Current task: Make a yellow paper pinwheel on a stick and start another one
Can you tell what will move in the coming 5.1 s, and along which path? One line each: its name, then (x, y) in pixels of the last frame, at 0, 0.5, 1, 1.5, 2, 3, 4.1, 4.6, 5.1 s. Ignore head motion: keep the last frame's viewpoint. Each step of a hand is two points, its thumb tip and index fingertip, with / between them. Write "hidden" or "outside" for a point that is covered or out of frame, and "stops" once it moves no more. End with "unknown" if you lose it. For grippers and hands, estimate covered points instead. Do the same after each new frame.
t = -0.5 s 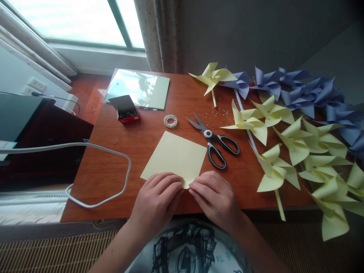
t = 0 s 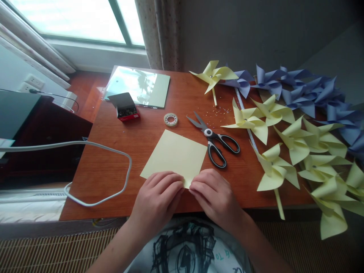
left hand: (181, 188)/(184, 187) (182, 190)/(186, 189) (182, 190)/(187, 190) (182, 191)/(188, 190) (182, 190)/(187, 189) (182, 189)/(187, 189) (181, 189)/(186, 189) (181, 190)/(186, 189) (172, 191)/(179, 186)

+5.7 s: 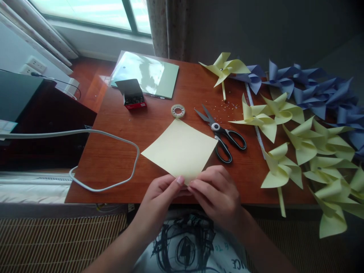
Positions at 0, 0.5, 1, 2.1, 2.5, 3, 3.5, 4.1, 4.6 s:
left hand: (186, 177)/(194, 183) (187, 177)/(196, 182) (197, 189)/(198, 183) (195, 180)/(195, 186) (200, 176)/(198, 188) (202, 174)/(200, 185) (203, 177)/(200, 171) (198, 170)/(196, 178) (201, 171)/(197, 179)
right hand: (194, 187)/(190, 188) (199, 187)/(192, 191) (199, 185)/(195, 187) (201, 180)/(203, 187) (206, 179)/(206, 186) (204, 178)/(206, 183) (204, 172)/(205, 176) stops

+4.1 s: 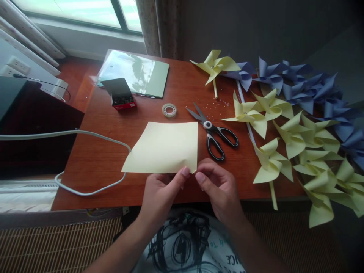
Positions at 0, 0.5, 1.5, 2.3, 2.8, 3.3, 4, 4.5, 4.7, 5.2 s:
left hand: (189, 170)/(187, 178) (192, 171)/(188, 179) (189, 170)/(189, 177) (188, 172)/(185, 185) (189, 175)/(191, 175) (187, 172)/(190, 171) (188, 175)/(191, 172) (188, 174)/(189, 178) (180, 168)/(180, 172) (186, 170)/(185, 175)
right hand: (197, 174)/(195, 175) (196, 173)/(196, 176) (202, 173)/(200, 174) (199, 178)/(190, 181) (194, 172)/(191, 177) (193, 173)/(187, 175) (193, 167)/(189, 172) (190, 169)/(193, 161) (191, 168)/(197, 170) (185, 167)/(189, 170)

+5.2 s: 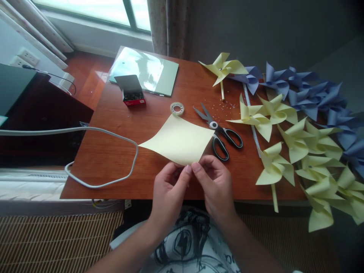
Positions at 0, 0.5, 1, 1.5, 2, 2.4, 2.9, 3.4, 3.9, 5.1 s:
yellow square sheet of paper: (179, 140) (179, 142) (179, 141) (179, 141) (180, 142) (179, 141) (179, 141) (181, 144) (179, 145) (183, 147)
left hand: (193, 166)/(192, 171) (193, 166)/(189, 177) (195, 165)/(193, 178) (192, 165)/(196, 165) (191, 165)/(195, 166) (191, 166)/(197, 168) (189, 166)/(194, 168) (191, 168)/(196, 169) (189, 174)/(196, 173) (193, 173)/(200, 173)
right hand: (193, 163)/(197, 166) (201, 170)/(198, 170) (203, 168)/(196, 168) (203, 163)/(197, 165) (203, 163)/(198, 166) (203, 163)/(198, 167) (202, 164)/(198, 166) (201, 164)/(202, 170) (203, 172)/(202, 173) (204, 169)/(203, 174)

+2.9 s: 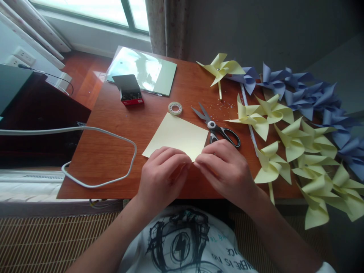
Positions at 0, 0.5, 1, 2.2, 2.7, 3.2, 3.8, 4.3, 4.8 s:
left hand: (186, 165)/(192, 167) (188, 167)/(193, 168) (186, 172)/(193, 172) (191, 171)/(198, 171) (191, 168)/(194, 169) (192, 166)/(193, 168) (189, 165)/(194, 167) (187, 165)/(192, 167) (187, 166)/(191, 167)
right hand: (200, 163)/(195, 165) (198, 163)/(199, 168) (200, 170)/(199, 171) (201, 167)/(200, 173) (199, 167)/(194, 169) (198, 169)/(194, 169) (197, 164)/(196, 166) stops

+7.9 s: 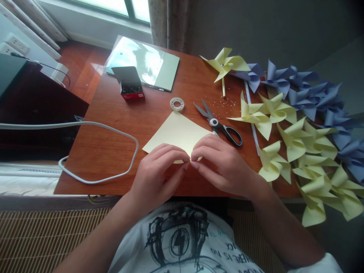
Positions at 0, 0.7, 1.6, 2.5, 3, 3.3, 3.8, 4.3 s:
yellow square sheet of paper: (178, 137) (179, 138) (180, 139) (179, 138) (180, 138) (180, 138) (181, 138) (186, 137)
left hand: (185, 165)/(191, 167) (183, 162)/(187, 163) (186, 163)/(191, 164) (185, 164)/(184, 172) (189, 163)/(186, 172) (187, 161)/(185, 170) (195, 164)/(193, 166) (199, 165)/(197, 161)
right hand: (196, 161)/(194, 167) (195, 159)/(192, 161) (196, 159)/(194, 163) (190, 171)/(187, 172) (195, 171)/(190, 170) (191, 169)/(192, 172) (194, 166)/(196, 170) (199, 164)/(202, 167)

